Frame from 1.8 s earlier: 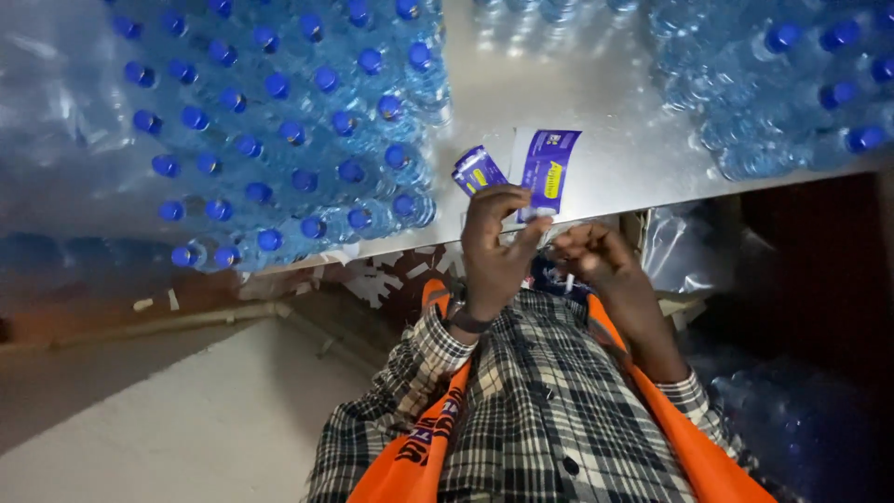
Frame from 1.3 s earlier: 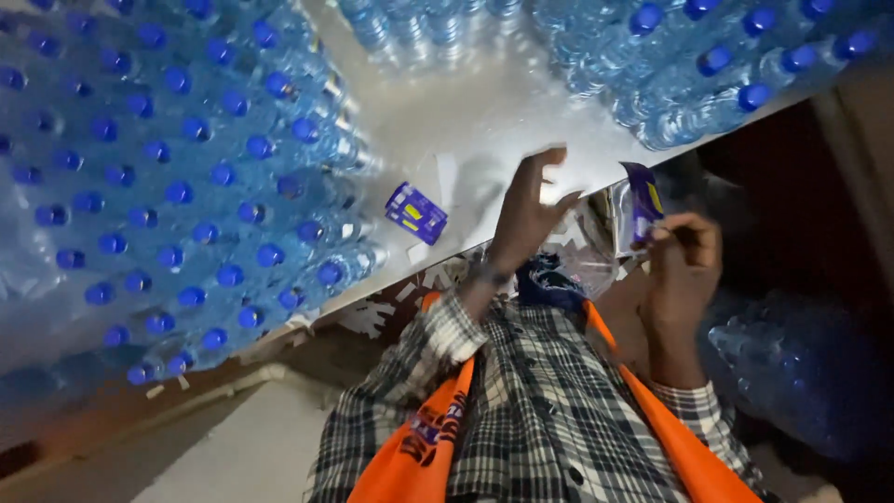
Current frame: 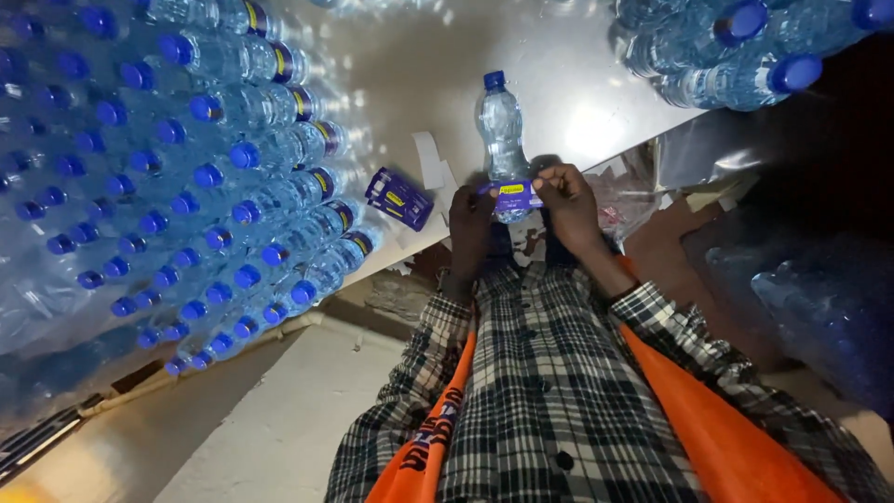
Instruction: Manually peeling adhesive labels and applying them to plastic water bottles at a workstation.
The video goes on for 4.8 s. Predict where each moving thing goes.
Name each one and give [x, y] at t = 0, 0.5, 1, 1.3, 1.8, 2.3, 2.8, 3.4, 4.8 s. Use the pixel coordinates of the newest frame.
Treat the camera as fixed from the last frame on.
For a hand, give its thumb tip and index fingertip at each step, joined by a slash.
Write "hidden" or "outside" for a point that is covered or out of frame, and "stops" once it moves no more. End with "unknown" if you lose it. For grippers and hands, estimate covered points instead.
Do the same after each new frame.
clear water bottle with blue cap: [503, 147] [507, 142] [501, 155] [500, 158] [503, 160] [518, 178] [493, 169] [514, 145] [412, 126]
purple adhesive label: [513, 196] [514, 192] [508, 198] [510, 198] [515, 200] [529, 197] [516, 216] hidden hidden
left hand: [501, 183]/[489, 187] [501, 182]/[491, 185] [502, 181]/[496, 181] [494, 189]/[497, 190] [498, 189]/[499, 198] [490, 177]/[503, 165] [506, 157]/[479, 127] [546, 166]/[480, 109] [478, 219]/[476, 203]
right hand: [536, 179]/[541, 172] [536, 174]/[546, 165] [533, 174]/[526, 175] [530, 169]/[525, 176] [540, 168]/[532, 172] [546, 187]/[528, 197] [495, 248]/[503, 204] [505, 221]/[543, 152] [502, 144]/[494, 138]

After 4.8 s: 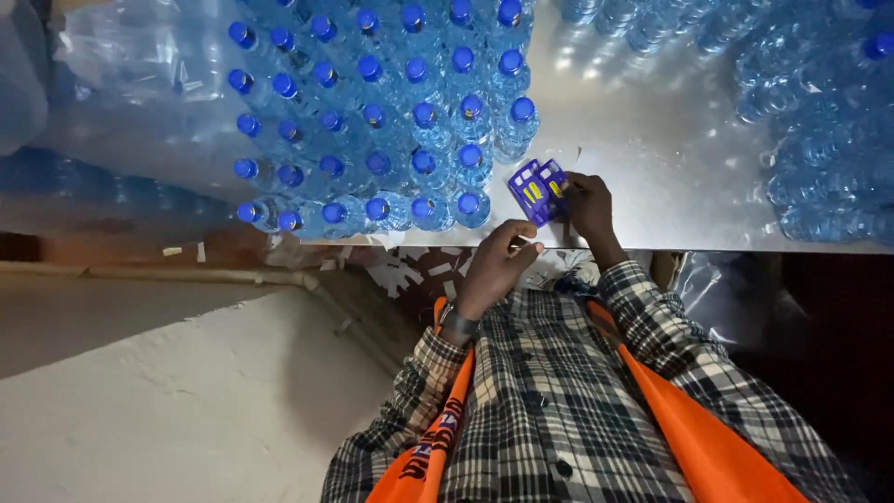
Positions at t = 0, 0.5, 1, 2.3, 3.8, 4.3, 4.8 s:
purple adhesive label: [553, 184] [580, 225] [593, 213] [582, 245] [618, 252] [598, 217] [632, 224]
left hand: [540, 239]/[537, 225] [563, 201]/[567, 199] [593, 228]/[586, 213] [585, 214]/[582, 211] [608, 233]/[610, 227] [612, 236]/[610, 194] [620, 260]/[627, 209]
right hand: [558, 184]/[552, 176] [598, 214]/[587, 200] [594, 224]/[589, 230] [598, 218]/[596, 221] [668, 233]/[652, 236] [625, 261]/[640, 228] [629, 249]/[624, 241]

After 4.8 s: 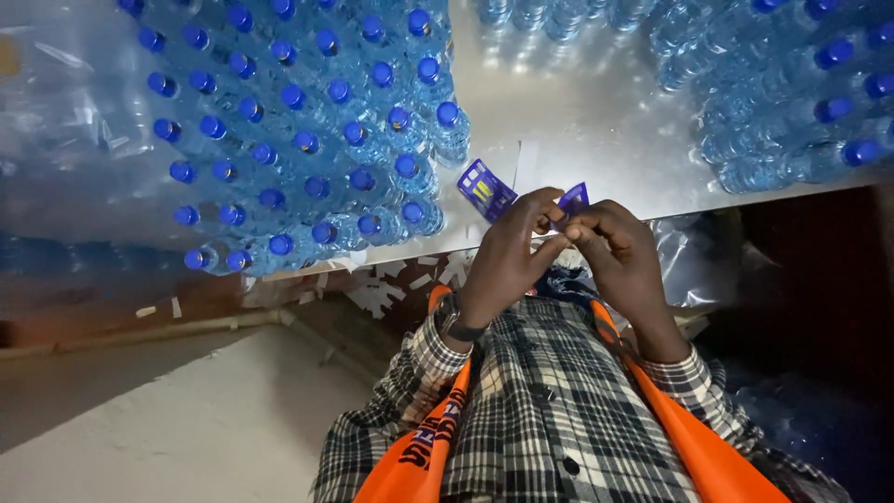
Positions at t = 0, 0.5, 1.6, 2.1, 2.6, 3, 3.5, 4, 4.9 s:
clear water bottle with blue cap: hidden hidden hidden hidden hidden hidden [427, 66] [531, 160] [531, 165]
purple adhesive label: [570, 204] [560, 222] [586, 224] [691, 218] [654, 240] [690, 221] [557, 228] [540, 221] [536, 213]
left hand: [566, 240]/[561, 190] [564, 235]/[554, 190] [551, 222]/[551, 226] [536, 241]/[521, 241] [642, 218]/[630, 235] [669, 222]/[660, 206] [454, 80]/[408, 75] [539, 166]/[513, 181] [517, 200]/[510, 204]
right hand: [571, 228]/[566, 221] [579, 229]/[573, 222] [575, 235]/[573, 231] [763, 225]/[744, 215] [669, 292]/[687, 244] [691, 242]/[704, 237] [585, 219]/[585, 209] [563, 212]/[560, 215] [561, 199]/[555, 212]

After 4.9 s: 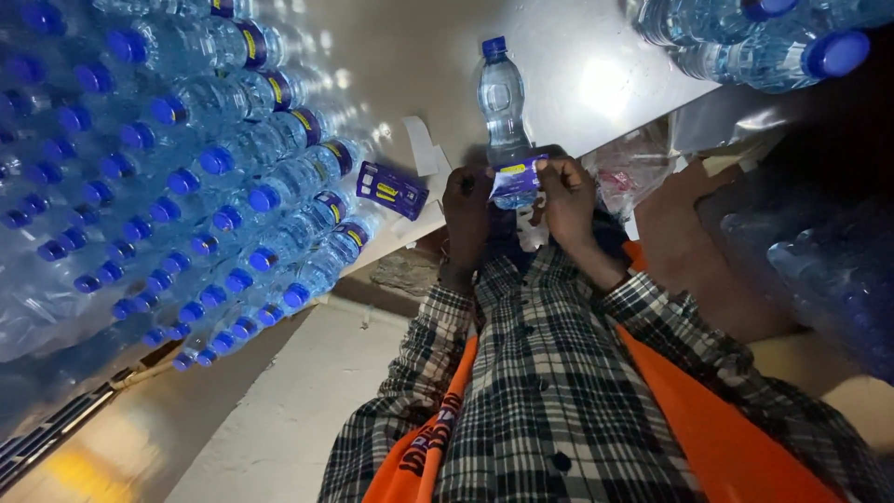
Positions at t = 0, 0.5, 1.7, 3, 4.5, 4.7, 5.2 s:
clear water bottle with blue cap: [506, 123] [479, 150] [465, 149] [619, 185] [444, 151] stops
purple adhesive label: [515, 177] [497, 196] [496, 190] [598, 198] hidden hidden hidden
stack of purple labels: [393, 190] [393, 190] [393, 190] [517, 130] [483, 255] [484, 258] [464, 249]
left hand: [491, 167]/[485, 171] [476, 191]/[472, 194] [472, 134]/[449, 126] [531, 154]/[503, 115] [496, 262]/[471, 219] [491, 260]/[466, 219] [469, 244]/[457, 208]
right hand: [543, 158]/[539, 172] [517, 173]/[519, 179] [476, 208]/[482, 172] [589, 208]/[623, 171] [496, 175]/[518, 141] [505, 172]/[519, 142] [516, 157]/[516, 142]

